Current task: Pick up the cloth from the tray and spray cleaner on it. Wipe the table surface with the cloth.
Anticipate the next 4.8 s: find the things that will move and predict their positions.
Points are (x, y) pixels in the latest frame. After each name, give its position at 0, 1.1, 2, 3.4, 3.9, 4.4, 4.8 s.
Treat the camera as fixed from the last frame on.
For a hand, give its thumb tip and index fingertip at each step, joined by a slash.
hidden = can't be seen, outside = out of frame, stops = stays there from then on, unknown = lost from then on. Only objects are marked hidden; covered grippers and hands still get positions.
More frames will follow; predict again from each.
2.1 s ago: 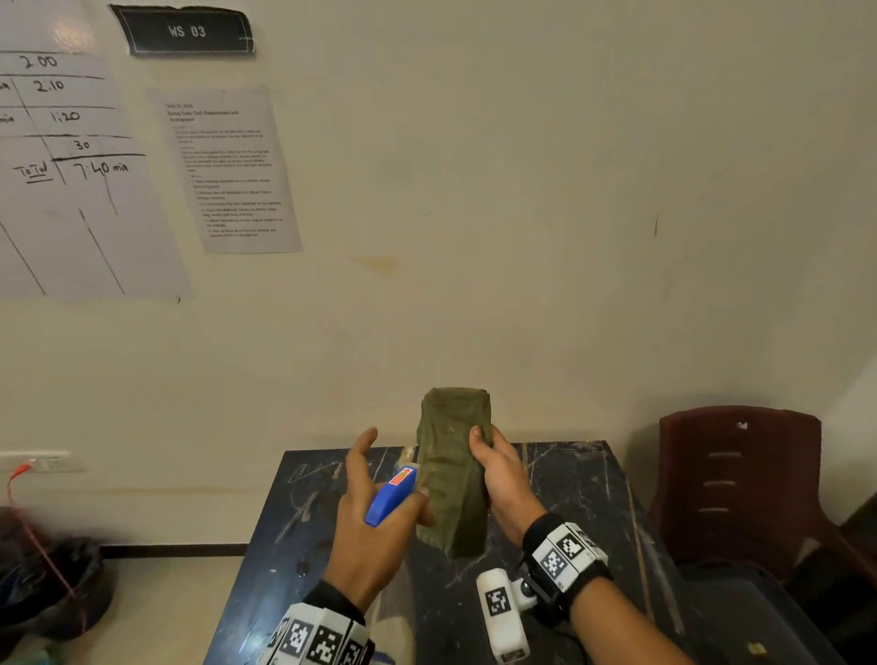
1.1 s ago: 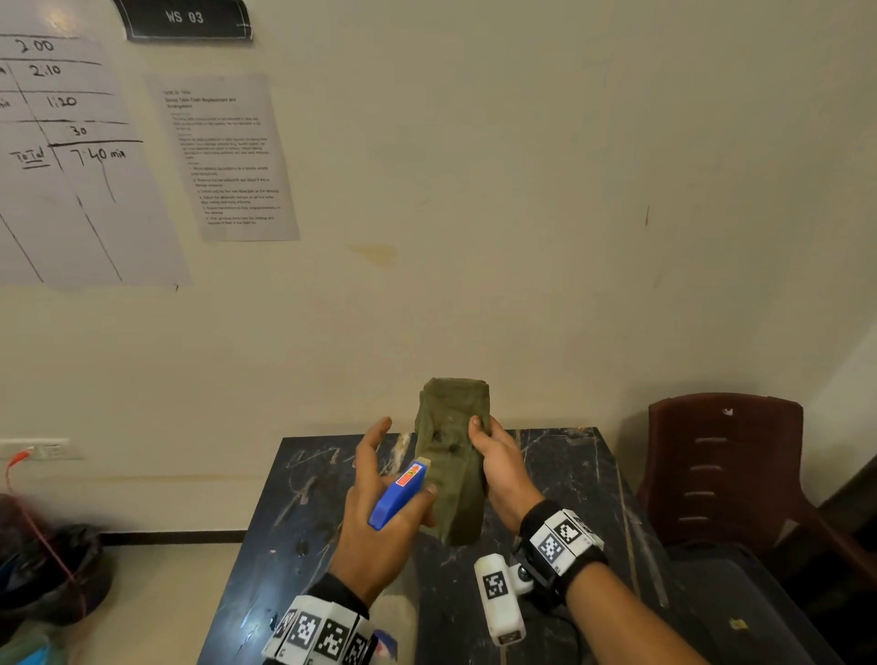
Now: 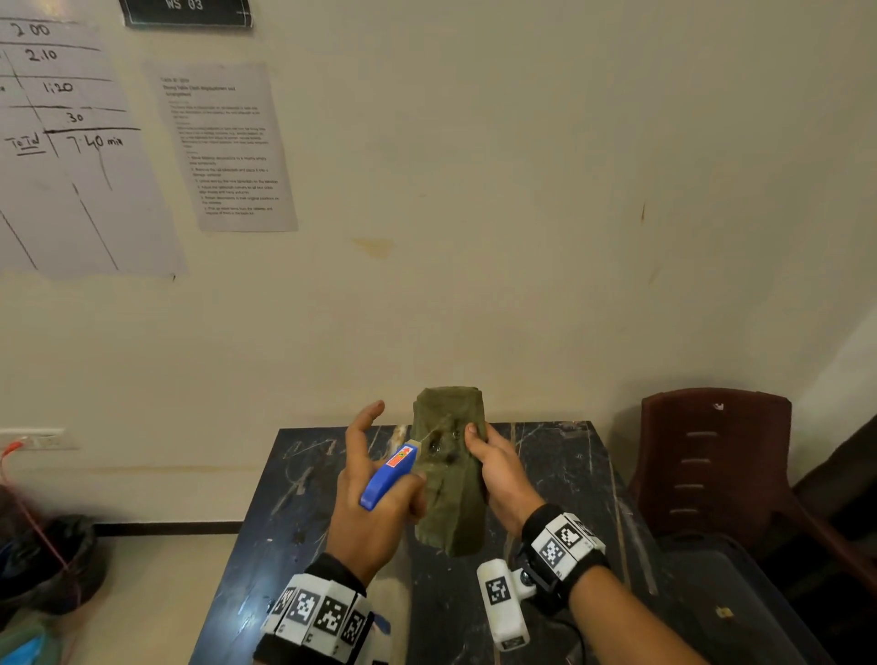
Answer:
olive green cloth: (448, 468) (464, 460) (530, 481) (602, 528) (528, 509) (470, 505) (441, 528)
spray bottle with blue nozzle: (388, 479) (422, 547) (289, 565) (409, 590) (261, 639) outside outside
left hand: (412, 479)/(386, 406) (440, 557)/(436, 490) (315, 546)/(275, 512) (433, 598)/(442, 539) (283, 633)/(286, 583) outside/(174, 653) (202, 663)/(172, 601)
right hand: (467, 425)/(453, 422) (487, 423)/(474, 416) (555, 453)/(544, 444) (638, 506)/(629, 493) (555, 483)/(549, 471) (492, 474)/(486, 464) (462, 491)/(456, 487)

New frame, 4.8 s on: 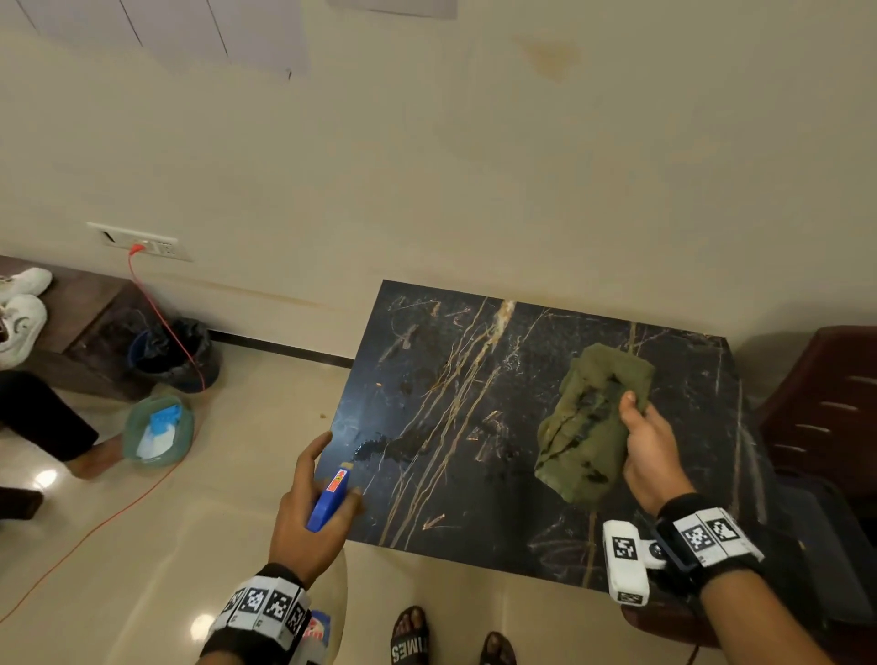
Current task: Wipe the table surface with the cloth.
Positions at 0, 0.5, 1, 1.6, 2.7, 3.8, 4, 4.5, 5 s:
olive green cloth: (591, 424) (646, 479) (602, 450) (604, 445) (618, 385) (594, 360) (552, 341) (584, 341) (503, 326)
spray bottle with blue nozzle: (329, 500) (386, 432) (424, 387) (447, 359) (446, 333) (466, 304) (453, 294) (440, 282) (412, 295)
left hand: (356, 489)/(330, 433) (413, 423)/(391, 374) (452, 381)/(433, 337) (468, 357)/(452, 317) (468, 327)/(447, 298) (485, 304)/(474, 273) (468, 295)/(462, 266) (460, 281)/(450, 259) (434, 293)/(423, 272)
right hand: (629, 394)/(614, 386) (651, 455)/(656, 446) (590, 435)/(603, 409) (576, 435)/(586, 415) (597, 374)/(610, 361) (575, 345)/(591, 336) (530, 329)/(543, 315) (567, 327)/(580, 316) (483, 317)/(492, 300)

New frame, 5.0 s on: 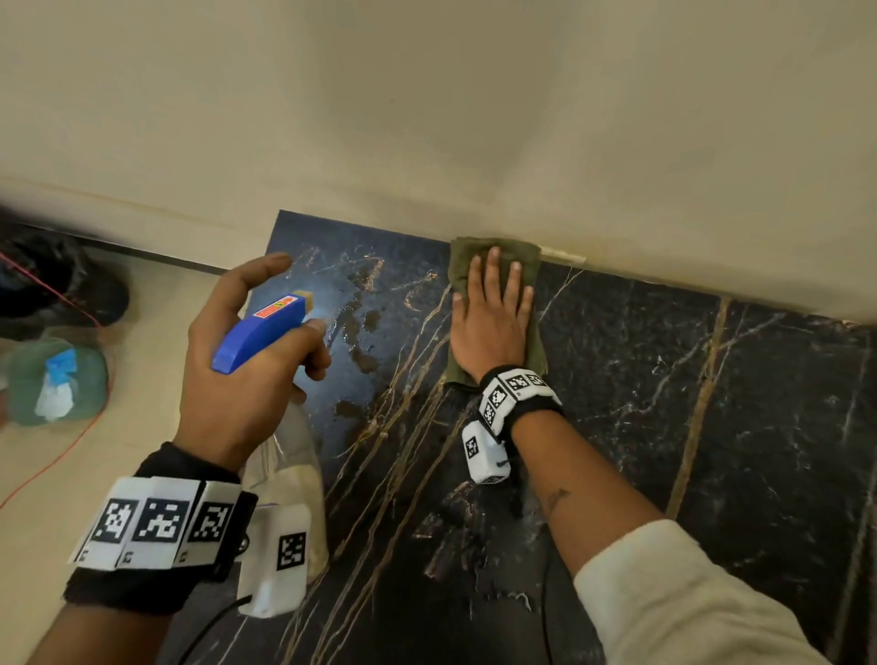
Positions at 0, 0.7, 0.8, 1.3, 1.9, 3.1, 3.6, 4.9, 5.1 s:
olive green cloth: (495, 313) (417, 307) (414, 304) (477, 313) (465, 315) (321, 294) (353, 286) (268, 349) (291, 284)
spray bottle with blue nozzle: (260, 333) (128, 349) (125, 350) (105, 353) (5, 344) (26, 370) outside (29, 390) (41, 406)
left hand: (317, 324)/(293, 258) (188, 338)/(160, 275) (180, 342)/(159, 279) (158, 344)/(137, 283) (75, 333)/(48, 265) (88, 361)/(57, 299) (61, 370)/(28, 309) (86, 383)/(75, 320) (106, 395)/(84, 338)
right hand: (458, 296)/(478, 260) (385, 286)/(415, 256) (380, 287)/(407, 254) (448, 288)/(481, 263) (438, 293)/(465, 261) (286, 278)/(314, 243) (324, 265)/(359, 238) (231, 337)/(251, 292) (254, 274)/(280, 235)

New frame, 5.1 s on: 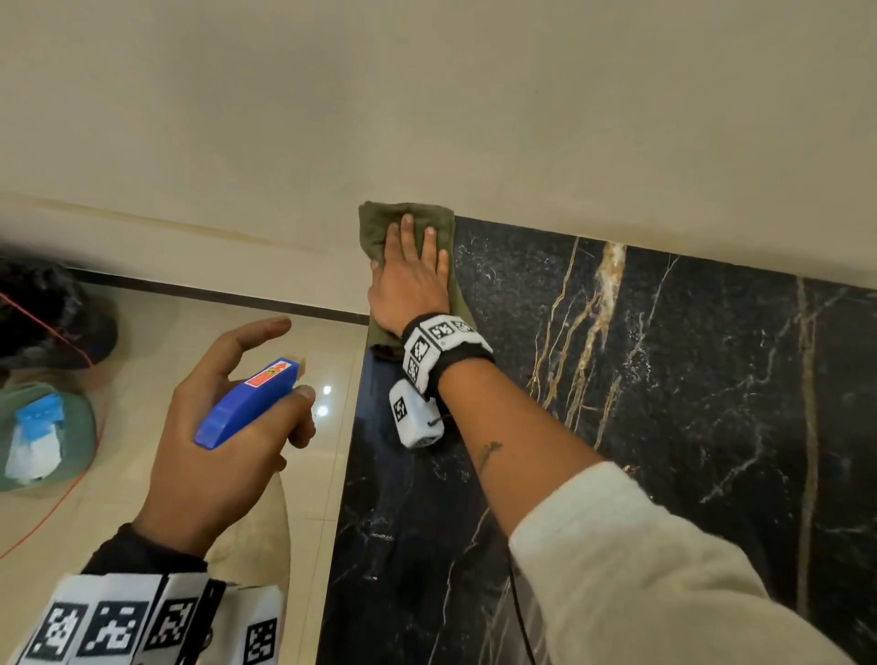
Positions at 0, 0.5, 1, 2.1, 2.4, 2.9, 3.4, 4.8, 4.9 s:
olive green cloth: (412, 278) (406, 367) (417, 330) (419, 391) (405, 441) (406, 446) (526, 430) (395, 453) (408, 451)
spray bottle with blue nozzle: (248, 404) (267, 398) (258, 433) (253, 556) (223, 568) (202, 524) (192, 474) (208, 494) (190, 500)
left hand: (315, 388)/(291, 321) (322, 394)/(314, 318) (311, 419)/(301, 354) (322, 527)/(297, 432) (293, 526)/(271, 455) (270, 500)/(264, 424) (254, 463)/(255, 388) (263, 487)/(265, 413) (249, 490)/(250, 415)
right hand: (379, 269)/(399, 228) (366, 361)/(390, 305) (380, 317)/(400, 274) (377, 388)/(398, 337) (363, 441)/(380, 382) (368, 439)/(383, 382) (490, 400)/(518, 363) (357, 441)/(380, 387) (378, 439)/(395, 384)

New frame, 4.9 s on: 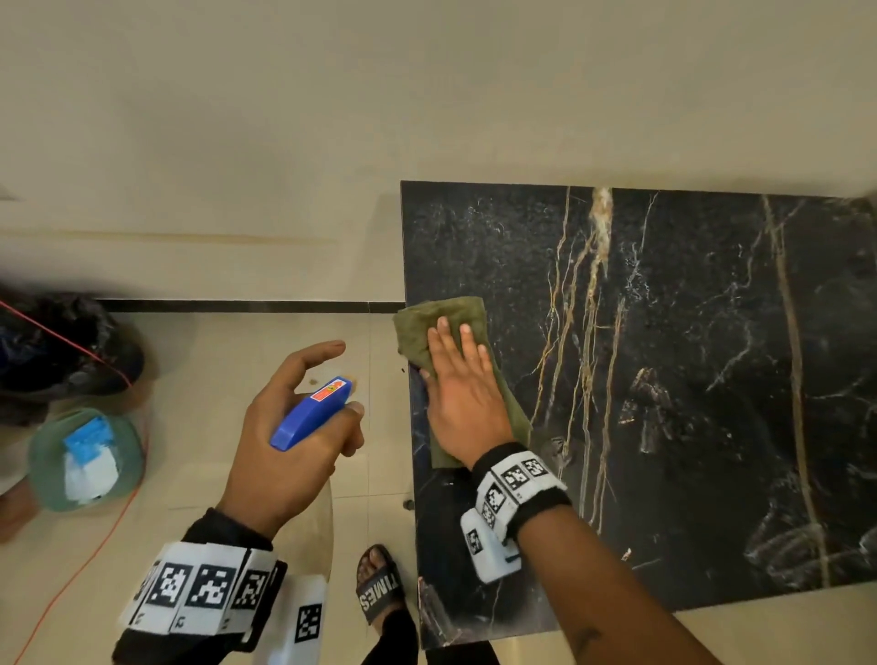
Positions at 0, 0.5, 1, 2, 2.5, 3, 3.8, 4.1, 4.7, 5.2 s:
olive green cloth: (458, 380) (489, 375) (469, 384) (468, 424) (565, 427) (460, 455) (515, 482) (533, 496) (587, 505) (450, 572)
spray bottle with blue nozzle: (310, 415) (300, 430) (309, 421) (342, 406) (325, 467) (352, 498) (345, 570) (341, 611) (332, 622) (331, 658)
left hand: (351, 406)/(343, 346) (338, 419)/(327, 363) (347, 413)/(342, 354) (383, 400)/(378, 351) (362, 455)/(359, 405) (383, 485)/(371, 426) (378, 552)/(367, 496) (376, 591)/(366, 531) (369, 602)/(361, 540) (368, 634)/(364, 573)
right hand: (431, 373)/(437, 327) (459, 361)/(474, 320) (440, 377)/(449, 331) (441, 434)/(451, 372) (542, 414)/(557, 372) (448, 475)/(442, 404) (504, 502)/(492, 426) (514, 502)/(522, 435) (569, 506)/(579, 445) (436, 597)/(431, 518)

